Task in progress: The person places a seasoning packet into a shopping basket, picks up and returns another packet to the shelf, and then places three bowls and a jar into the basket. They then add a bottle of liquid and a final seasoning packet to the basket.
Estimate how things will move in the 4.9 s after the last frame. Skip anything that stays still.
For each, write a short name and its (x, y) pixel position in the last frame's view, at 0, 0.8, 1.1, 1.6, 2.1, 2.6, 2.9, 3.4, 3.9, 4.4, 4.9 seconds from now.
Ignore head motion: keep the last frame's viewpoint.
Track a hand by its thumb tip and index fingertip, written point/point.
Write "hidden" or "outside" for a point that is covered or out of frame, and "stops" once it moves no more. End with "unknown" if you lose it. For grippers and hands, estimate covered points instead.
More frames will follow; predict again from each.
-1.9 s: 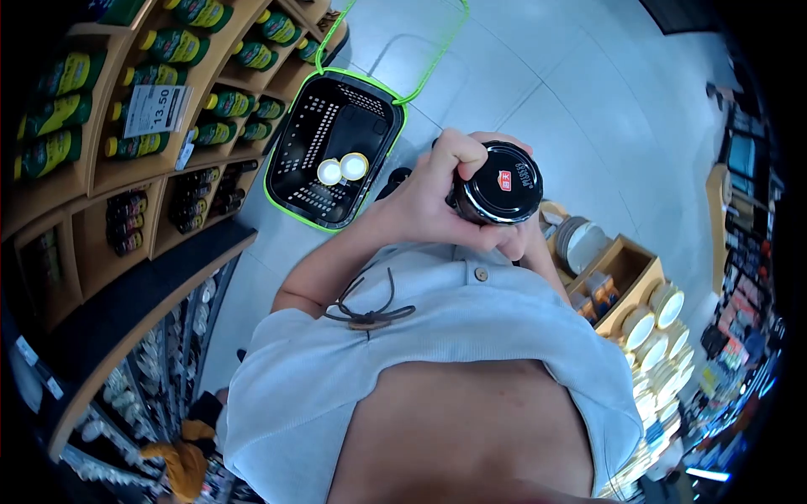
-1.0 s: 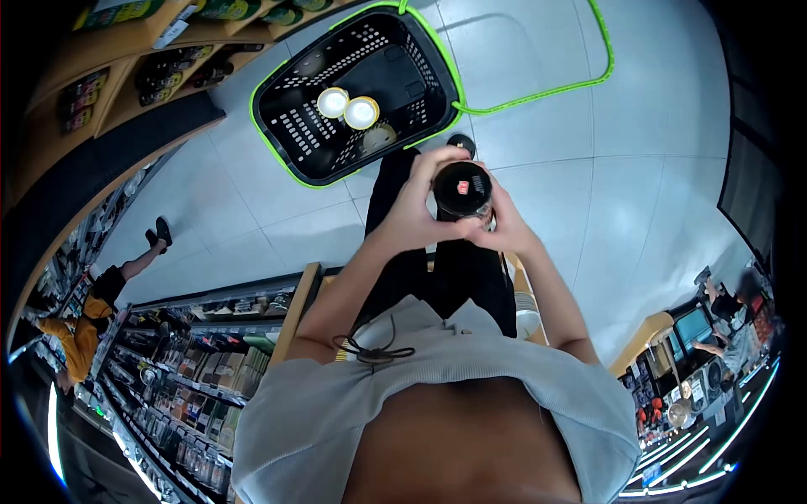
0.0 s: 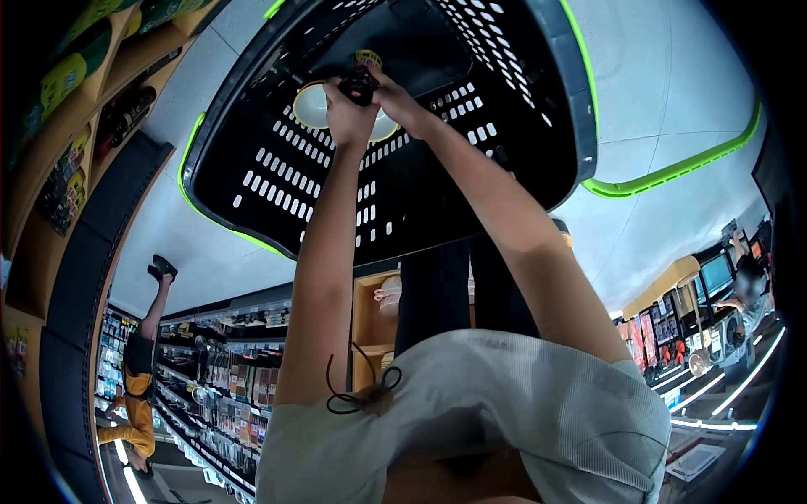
left hand: (378, 96)/(341, 82) (358, 117)/(327, 98) (385, 221)/(375, 216) (401, 352)/(396, 348) (414, 349)/(411, 345) (340, 369)/(346, 368) (261, 362)/(269, 358) (121, 475)/(112, 470) unknown
right hand: (368, 93)/(371, 64) (354, 120)/(360, 99) (369, 222)/(362, 210) (537, 438)/(530, 428) (536, 456)/(530, 447) (335, 460)/(329, 452) (261, 466)/(257, 453) unknown

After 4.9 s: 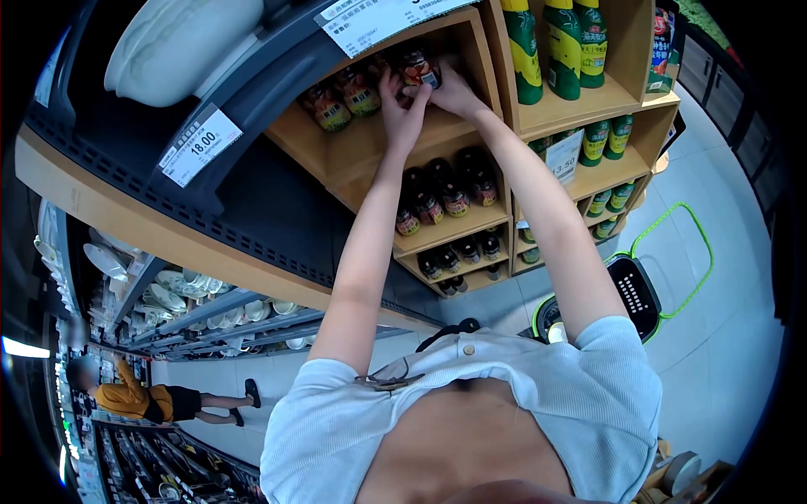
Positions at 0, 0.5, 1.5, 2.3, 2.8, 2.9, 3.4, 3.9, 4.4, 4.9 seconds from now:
dark sauce jar with black lid: (573, 325) (573, 325) (573, 325) (573, 325) (573, 325) (573, 325) (573, 325) (573, 325) (578, 318) (597, 310)
red sauce jar with black lid: (417, 73) (445, 173) (594, 468) outside (683, 440) (684, 418) (617, 308) (579, 303) stops
left hand: (427, 86)/(390, 68) (473, 182)/(448, 141) (584, 442)/(615, 416) outside/(648, 483) (682, 435)/(662, 426) (674, 420)/(664, 409) (617, 321)/(605, 317) (579, 312)/(566, 308) (574, 314)/(558, 311) (573, 320)/(562, 312)
right hand: (408, 90)/(430, 61) (455, 204)/(472, 152) (575, 493)/(618, 442) outside/(642, 482) (665, 450)/(676, 424) (669, 431)/(676, 405) (615, 330)/(611, 317) (578, 320)/(574, 312) (574, 323)/(570, 316) (586, 320)/(587, 314)

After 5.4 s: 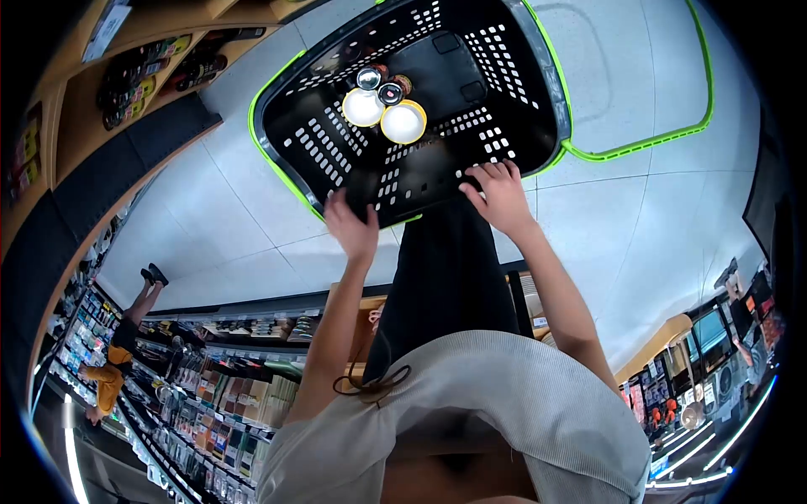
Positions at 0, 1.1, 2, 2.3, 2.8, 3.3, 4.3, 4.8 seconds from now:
left hand: (368, 206)/(343, 190) (384, 251)/(390, 244) (237, 255)/(241, 257) (213, 237)/(222, 227) unknown
right hand: (468, 185)/(471, 170) (492, 364)/(499, 355) (430, 301)/(435, 289) (488, 287)/(492, 272) unknown

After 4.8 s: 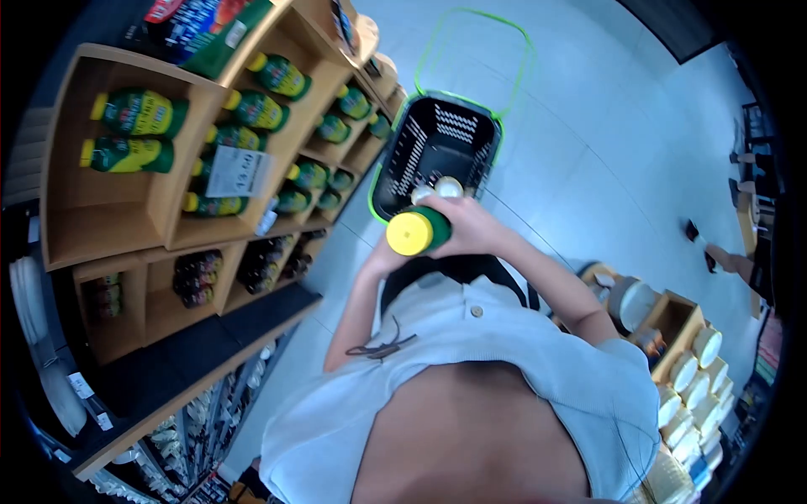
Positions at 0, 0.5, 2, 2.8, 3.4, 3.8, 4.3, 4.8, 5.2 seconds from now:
green bottle with yellow cap: (421, 231) (436, 225) (449, 167) (452, 174) stops
left hand: (431, 246)/(426, 219) (425, 205)/(443, 214) (461, 165)/(444, 171) (457, 177)/(444, 182) (466, 204)/(463, 203) (455, 279)/(456, 286) (511, 211)/(508, 214) (536, 167)/(529, 165) (563, 10)/(561, 12)
right hand: (431, 251)/(422, 208) (448, 237)/(436, 205) (455, 170)/(457, 175) (452, 170)/(454, 175) (538, 170)/(539, 175) (601, 204)/(601, 207) (625, 179)/(624, 180) (632, 108)/(630, 113) (640, 77)/(640, 81)

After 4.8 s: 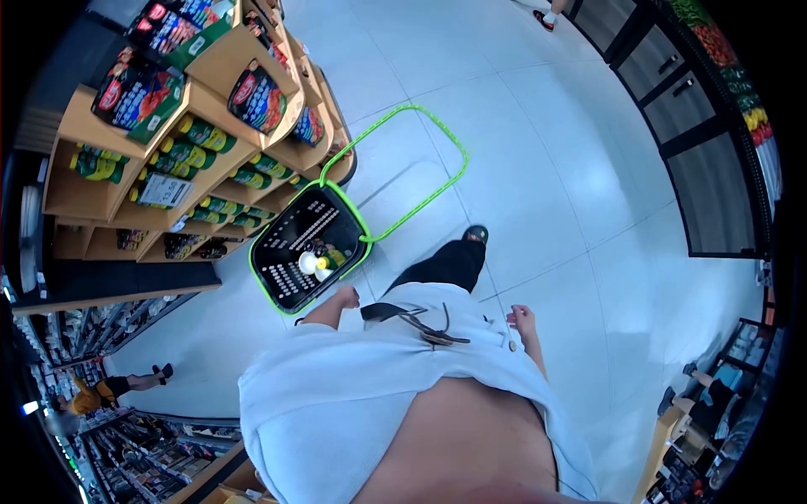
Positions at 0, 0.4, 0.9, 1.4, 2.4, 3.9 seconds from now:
left hand: (357, 304)/(356, 299) (494, 160)/(491, 161) (425, 171)/(419, 178) (490, 152)/(489, 161) (362, 50)/(364, 52) (273, 64)/(275, 74)
right hand: (513, 305)/(511, 307) (569, 272)/(567, 276) (597, 136)/(599, 141) (509, 27)/(511, 32) outside (269, 39)/(271, 55)

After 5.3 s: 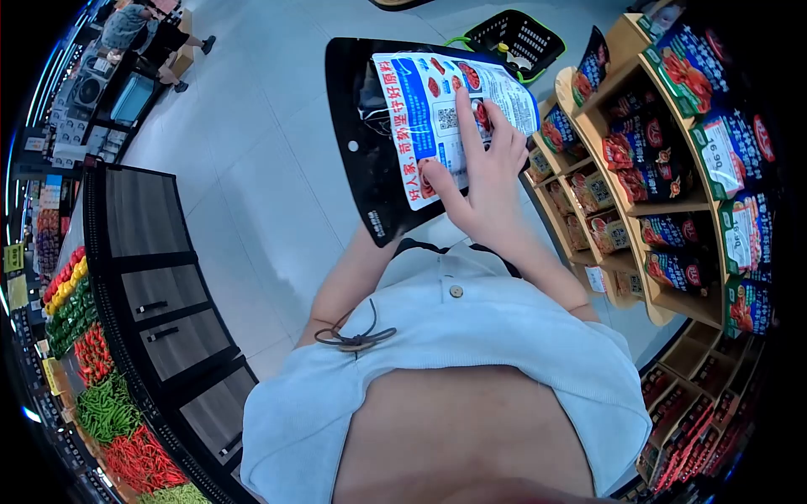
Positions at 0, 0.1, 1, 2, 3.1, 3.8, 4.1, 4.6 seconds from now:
black and blue seasoning packet: (426, 130) (363, 113) outside outside outside outside outside outside
left hand: (402, 125)/(432, 100) (333, 113)/(371, 84) outside outside outside outside outside outside
right hand: (431, 166)/(465, 100) (398, 151)/(396, 85) outside outside outside outside outside outside

